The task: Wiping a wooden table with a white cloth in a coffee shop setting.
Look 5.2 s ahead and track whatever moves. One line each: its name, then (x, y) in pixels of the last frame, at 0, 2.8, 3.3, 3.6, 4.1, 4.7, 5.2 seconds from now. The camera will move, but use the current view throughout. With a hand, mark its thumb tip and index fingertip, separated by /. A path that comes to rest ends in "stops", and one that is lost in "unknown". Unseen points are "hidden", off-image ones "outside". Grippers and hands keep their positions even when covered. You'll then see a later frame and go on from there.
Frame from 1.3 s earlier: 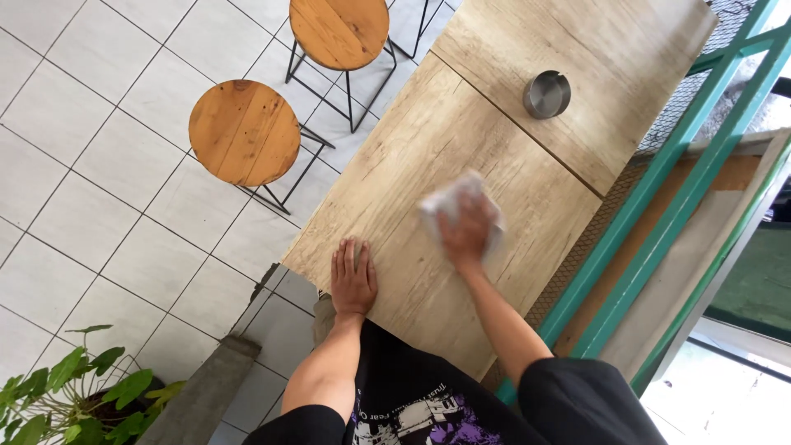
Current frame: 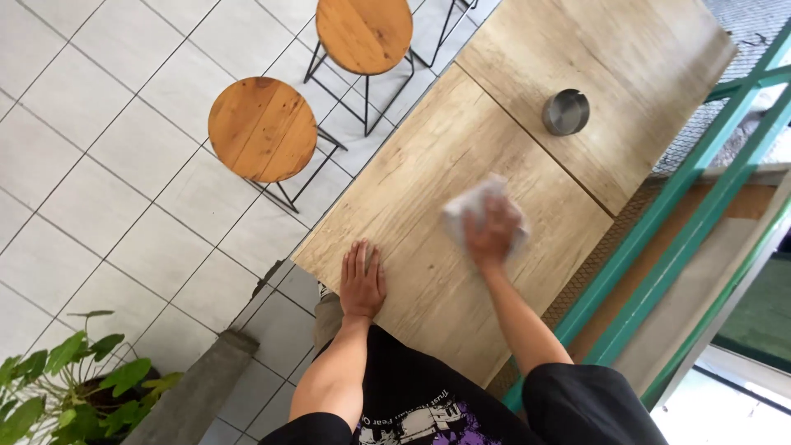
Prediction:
white cloth: (486, 219) (403, 250) (453, 262) (378, 232) (495, 310) (380, 236) (496, 356)
right hand: (467, 210)/(485, 194) (384, 250)/(400, 229) (438, 245)/(467, 238) (355, 233)/(370, 209) (484, 289)/(513, 286) (358, 239)/(374, 214) (480, 334)/(507, 327)

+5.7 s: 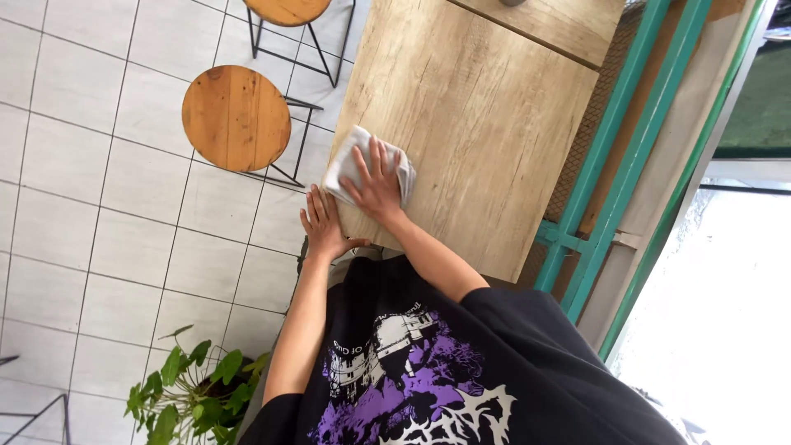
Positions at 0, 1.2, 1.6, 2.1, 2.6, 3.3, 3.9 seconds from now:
white cloth: (368, 171) (510, 184) (499, 182) (515, 151) (525, 137) (550, 138) (495, 199)
left hand: (370, 246)/(327, 191) (371, 248)/(317, 203) (379, 254)/(316, 210) (376, 257)/(311, 214) (376, 258)/(312, 214) (377, 260)/(313, 220) (404, 253)/(386, 245)
right hand: (342, 182)/(355, 149) (485, 174)/(511, 155) (474, 180)/(494, 152) (491, 149)/(512, 122) (504, 131)/(530, 105) (529, 128)/(557, 109) (468, 200)/(492, 174)

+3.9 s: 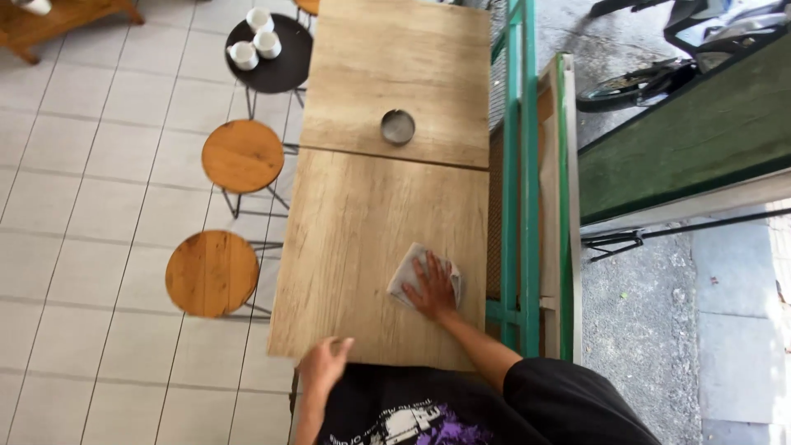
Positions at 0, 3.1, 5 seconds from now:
white cloth: (425, 278) (393, 266) (412, 259)
right hand: (403, 285)/(415, 258) (373, 268)/(388, 246) (393, 261)/(411, 239)

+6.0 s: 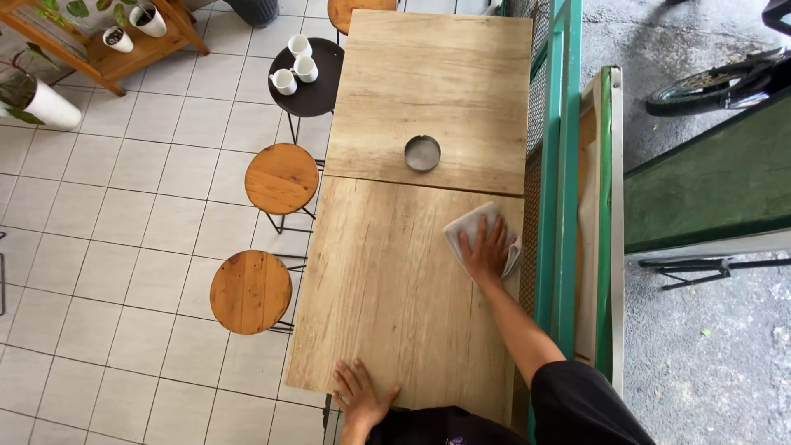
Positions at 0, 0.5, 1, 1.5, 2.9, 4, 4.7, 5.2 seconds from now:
white cloth: (482, 241) (474, 236) (471, 234) (471, 230) (343, 239) (464, 273) (494, 225) (485, 240)
left hand: (398, 384)/(353, 361) (410, 393)/(353, 364) (412, 398)/(356, 364) (413, 408)/(359, 364) (398, 392)/(374, 365) (391, 392)/(367, 367) (409, 403)/(355, 360) (406, 402)/(347, 361)
right hand: (462, 234)/(486, 214) (455, 233)/(471, 209) (451, 235)/(464, 211) (449, 227)/(467, 205) (320, 252)/(325, 222) (443, 278)/(452, 252) (475, 216)/(500, 199) (465, 233)/(490, 214)

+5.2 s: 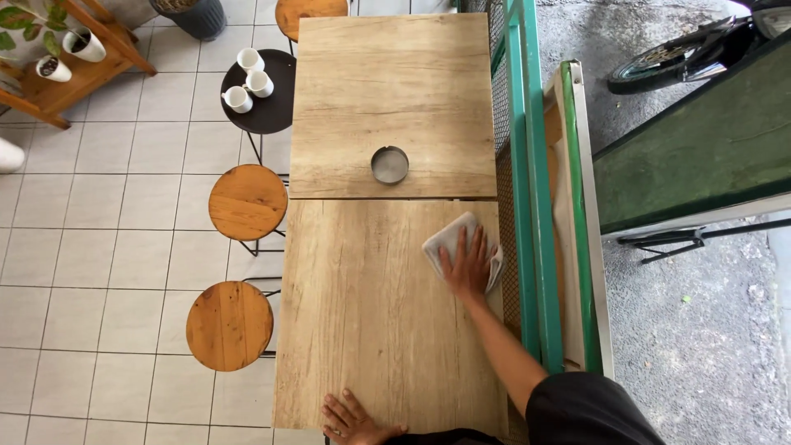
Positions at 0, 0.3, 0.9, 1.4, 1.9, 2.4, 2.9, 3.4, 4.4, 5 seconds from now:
white cloth: (462, 252) (466, 216) (458, 261) (437, 277) (439, 287) (431, 266) (433, 267) (426, 270) (461, 231) (457, 259)
left hand: (406, 425)/(341, 393) (406, 422)/(342, 390) (408, 420)/(342, 394) (396, 421)/(344, 394) (349, 401)/(340, 395) (350, 406)/(341, 399) (349, 412)/(342, 398) (406, 427)/(341, 395) (400, 423)/(334, 390) (399, 421)/(333, 389)
right hand: (441, 248)/(463, 225) (445, 211)/(468, 189) (439, 245)/(459, 221) (424, 268)/(441, 241) (417, 288)/(425, 260) (410, 268)/(421, 241) (409, 267)/(425, 244) (403, 271)/(417, 244) (440, 227)/(465, 206) (435, 256)/(459, 232)

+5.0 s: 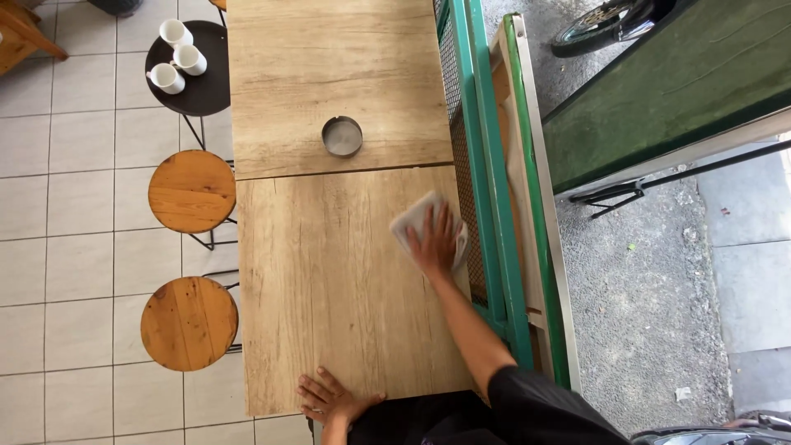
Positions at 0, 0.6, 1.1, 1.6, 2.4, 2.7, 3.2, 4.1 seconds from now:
white cloth: (428, 232) (442, 209) (283, 248) (452, 254) (373, 313) (425, 222) (346, 318) (386, 320)
left hand: (382, 394)/(314, 372) (393, 396)/(327, 373) (399, 395)/(336, 370) (397, 396)/(331, 373) stops
right hand: (406, 231)/(428, 206) (421, 194)/(449, 181) (267, 255)/(273, 225) (428, 242)/(454, 223) (352, 321)/(358, 289) (403, 208)/(427, 192) (325, 331)/(329, 297) (362, 327)/(367, 293)

